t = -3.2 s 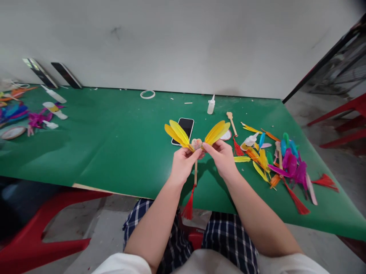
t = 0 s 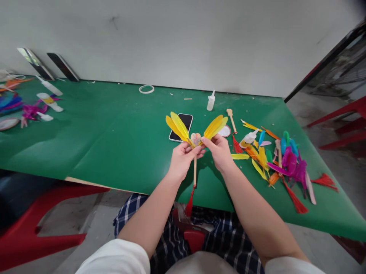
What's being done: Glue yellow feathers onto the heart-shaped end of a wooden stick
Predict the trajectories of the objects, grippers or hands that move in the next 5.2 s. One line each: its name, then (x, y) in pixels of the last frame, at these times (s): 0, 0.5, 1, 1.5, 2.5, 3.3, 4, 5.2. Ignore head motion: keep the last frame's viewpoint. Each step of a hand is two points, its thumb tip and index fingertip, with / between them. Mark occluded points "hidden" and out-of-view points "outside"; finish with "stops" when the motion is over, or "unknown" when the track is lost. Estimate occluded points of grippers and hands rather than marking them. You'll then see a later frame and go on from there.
right hand: (202, 138)/(203, 137) (200, 139)/(202, 137) (204, 136)/(204, 135) (204, 136)/(204, 135) (197, 143)/(197, 139) (198, 143)/(200, 143) (199, 141)/(198, 141) (199, 146)/(195, 140)

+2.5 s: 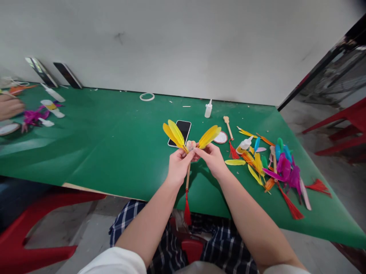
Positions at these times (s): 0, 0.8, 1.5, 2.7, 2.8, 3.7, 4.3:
wooden stick with yellow feathers and red tassel: (191, 151) (193, 152) (194, 152) (191, 151) (189, 150) (198, 150) (217, 173)
left hand: (196, 149)/(196, 146) (200, 152)/(199, 152) (201, 152)/(200, 151) (194, 150)/(194, 150) (192, 152)/(193, 148) (189, 148)/(187, 137) (174, 141)/(171, 134)
right hand: (195, 149)/(195, 145) (196, 149)/(197, 149) (196, 148)/(196, 147) (196, 153)/(193, 147) (197, 157)/(192, 145) (204, 164)/(202, 167) (221, 189)/(219, 186)

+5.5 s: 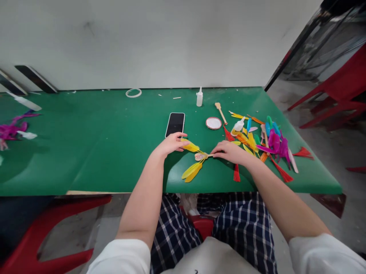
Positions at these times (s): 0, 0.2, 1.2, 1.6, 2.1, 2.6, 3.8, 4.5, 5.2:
wooden stick with yellow feathers and red tassel: (204, 157) (202, 155) (202, 156) (202, 156) (201, 152) (212, 137) (215, 137) (217, 135) (218, 134)
left hand: (191, 143)/(189, 137) (190, 143)/(188, 137) (189, 143)/(189, 143) (192, 145)/(192, 139) (193, 139)/(194, 133) (202, 147)/(206, 138) (196, 155)/(201, 154) (188, 136)/(185, 125) (171, 130)/(173, 123)
right hand: (213, 155)/(210, 156) (209, 152)/(203, 150) (208, 155)/(202, 153) (208, 155)/(202, 154) (206, 155)/(205, 149) (225, 142)/(219, 135) (226, 143)/(222, 137) (225, 141)/(223, 138) (222, 142)/(224, 137)

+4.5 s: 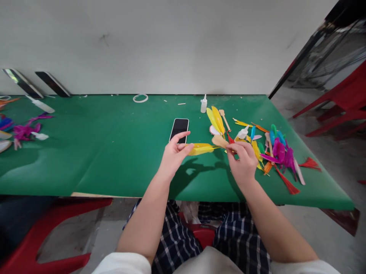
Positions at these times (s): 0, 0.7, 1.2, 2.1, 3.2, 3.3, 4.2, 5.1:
wooden stick with yellow feathers and red tassel: (221, 143) (222, 142) (212, 157) (215, 158) (214, 161) stops
single yellow feather: (256, 151) (256, 151) (256, 151) (256, 151) hidden hidden (272, 143) (263, 138)
left hand: (192, 144)/(189, 133) (176, 137)/(178, 130) (179, 137)/(180, 133) (215, 167)/(220, 164) (217, 174)/(224, 175) stops
right hand: (229, 149)/(227, 147) (225, 150)/(227, 145) (215, 163)/(217, 164) (242, 198)/(229, 181) (263, 158)/(262, 159) (265, 157)/(265, 157) (265, 151)/(264, 153) (261, 147)/(260, 148)

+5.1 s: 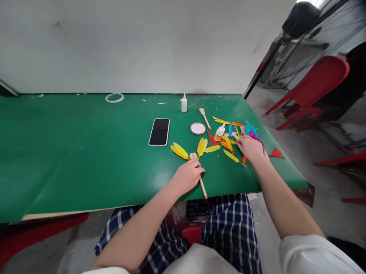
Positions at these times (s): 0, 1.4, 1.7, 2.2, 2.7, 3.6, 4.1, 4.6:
single yellow feather: (238, 134) (202, 147) (189, 147) (183, 146) (183, 148) stops
left hand: (199, 172)/(205, 172) (188, 148)/(191, 144) (188, 140)/(188, 139) (181, 142)/(182, 133) (180, 144)/(182, 133) (172, 137)/(174, 130) (181, 144)/(182, 135) (181, 144)/(182, 135)
right hand: (237, 143)/(237, 144) (213, 160)/(210, 157) (200, 153)/(199, 152) (197, 149)/(197, 150) (200, 156)/(193, 159) (196, 158)/(191, 160) (194, 161)/(192, 160) (198, 159)/(192, 161)

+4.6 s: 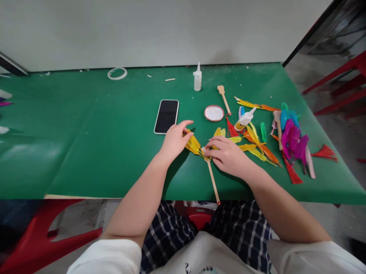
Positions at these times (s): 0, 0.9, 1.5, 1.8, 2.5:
single yellow feather: (194, 141) (194, 139) (194, 137) (195, 134) (201, 129)
left hand: (191, 133)/(193, 123) (190, 130)/(192, 119) (191, 130)/(194, 118) (191, 126)/(193, 115) (208, 135)/(208, 126)
right hand: (212, 154)/(204, 156) (212, 150)/(204, 156) (212, 148)/(205, 148) (210, 145)/(209, 147) (212, 141)/(211, 144)

